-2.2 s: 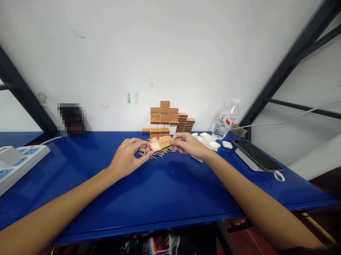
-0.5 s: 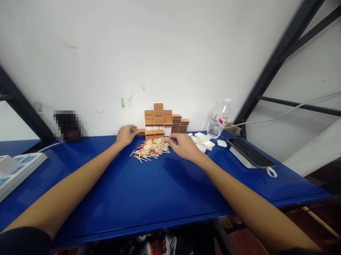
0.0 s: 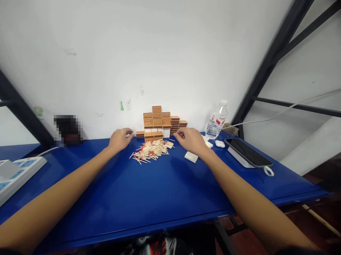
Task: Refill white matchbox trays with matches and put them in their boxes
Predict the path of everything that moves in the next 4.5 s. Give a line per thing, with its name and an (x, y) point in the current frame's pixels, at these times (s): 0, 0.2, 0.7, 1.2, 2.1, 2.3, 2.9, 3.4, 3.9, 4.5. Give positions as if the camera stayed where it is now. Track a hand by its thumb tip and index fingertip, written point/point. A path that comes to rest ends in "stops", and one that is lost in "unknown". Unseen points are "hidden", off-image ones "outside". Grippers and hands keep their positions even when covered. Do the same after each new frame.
white matchbox tray: (191, 157) (191, 157) (171, 162) (159, 164) (155, 166) stops
small bunch of red-tipped matches: hidden hidden hidden hidden hidden hidden (171, 146) (173, 145) (156, 160) (155, 164)
left hand: (134, 134)/(134, 134) (132, 141)/(131, 141) (136, 151)/(140, 147) (161, 175)/(154, 160) (152, 171)/(153, 166) stops
right hand: (176, 134)/(178, 138) (188, 145)/(192, 144) (172, 166)/(173, 160) (170, 144)/(173, 143) (170, 144)/(171, 144) (170, 144)/(172, 145) (174, 148)/(180, 150) (173, 147)/(180, 149) (156, 161)/(160, 163) (160, 165)/(160, 166)

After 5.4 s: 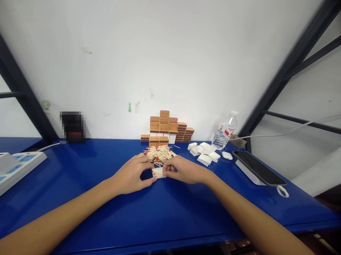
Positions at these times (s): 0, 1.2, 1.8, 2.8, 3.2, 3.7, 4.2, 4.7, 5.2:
small bunch of red-tipped matches: hidden hidden hidden (182, 158) (182, 155) (162, 171) (159, 174) stops
right hand: (166, 174)/(165, 177) (160, 173)/(161, 175) (168, 165)/(168, 168) (187, 159)/(190, 162) (185, 154)/(188, 158) (166, 169)/(169, 171) (164, 173)/(165, 173) (163, 171)/(163, 173) (159, 171)/(160, 173)

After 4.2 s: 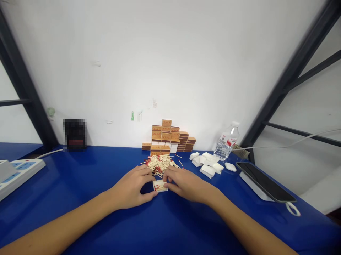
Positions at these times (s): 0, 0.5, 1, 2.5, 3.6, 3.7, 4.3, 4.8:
red-tipped matches: hidden hidden hidden (182, 165) (182, 164) (182, 165) (162, 184) hidden
right hand: (166, 185)/(167, 185) (165, 182)/(165, 185) (161, 182)/(162, 185) (185, 168)/(191, 173) (184, 166)/(188, 169) (184, 169)/(187, 172) (166, 181)/(168, 183) (181, 165)/(183, 166)

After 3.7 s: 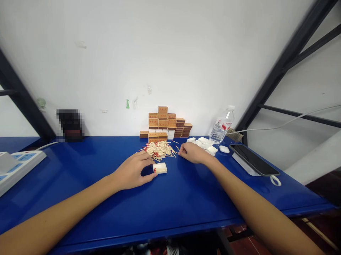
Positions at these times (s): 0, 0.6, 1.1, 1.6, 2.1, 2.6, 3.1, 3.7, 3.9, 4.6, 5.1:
red-tipped matches: (178, 150) (160, 167) hidden hidden hidden hidden hidden hidden hidden hidden hidden
red-tipped matches: hidden hidden hidden (179, 149) (161, 166) hidden hidden hidden hidden hidden hidden
red-tipped matches: hidden hidden hidden hidden hidden (176, 149) (176, 148) (177, 149) (177, 148) (160, 167) hidden
right hand: (180, 154)/(183, 156) (164, 164)/(165, 166) (178, 150)/(179, 151) (183, 151)/(184, 154) (165, 165)/(167, 167) (181, 142)/(181, 144) (177, 148)/(179, 151) (179, 150)/(181, 153) (179, 148)/(181, 152) (163, 165)/(164, 167) (161, 161)/(162, 163)

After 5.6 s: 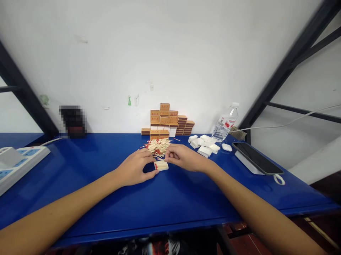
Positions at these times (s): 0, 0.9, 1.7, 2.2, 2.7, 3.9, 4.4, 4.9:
small bunch of red-tipped matches: hidden (176, 147) (179, 147) (175, 144) (160, 164) stops
right hand: (165, 159)/(167, 161) (178, 146)/(180, 150) (179, 148)/(183, 150) (176, 145)/(178, 149) (162, 163)/(163, 165) (166, 165)/(168, 165) (164, 163)/(167, 165) (163, 163)/(164, 163)

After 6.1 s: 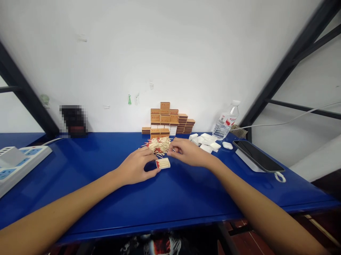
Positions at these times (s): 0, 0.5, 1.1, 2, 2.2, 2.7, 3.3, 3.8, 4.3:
white matchbox tray: (163, 164) (163, 165) (163, 165) (163, 166) (163, 166) (165, 168) (163, 163) (161, 160) (153, 150)
red-tipped match: (182, 148) (182, 149) (162, 163) hidden hidden hidden hidden hidden hidden
left hand: (160, 169)/(160, 163) (160, 170)/(160, 164) (160, 171)/(159, 165) (160, 172)/(160, 165) (160, 171)/(160, 165) (162, 173)/(163, 167) (160, 169)/(159, 163) (158, 166)/(157, 160) (150, 156)/(149, 151)
right hand: (169, 152)/(172, 154) (182, 149)/(185, 151) (165, 162)/(166, 163) (164, 162)/(163, 162) (165, 163)/(162, 164) (181, 138)/(182, 139) (176, 141)/(177, 145) (168, 152)/(169, 155) (175, 149)/(175, 150)

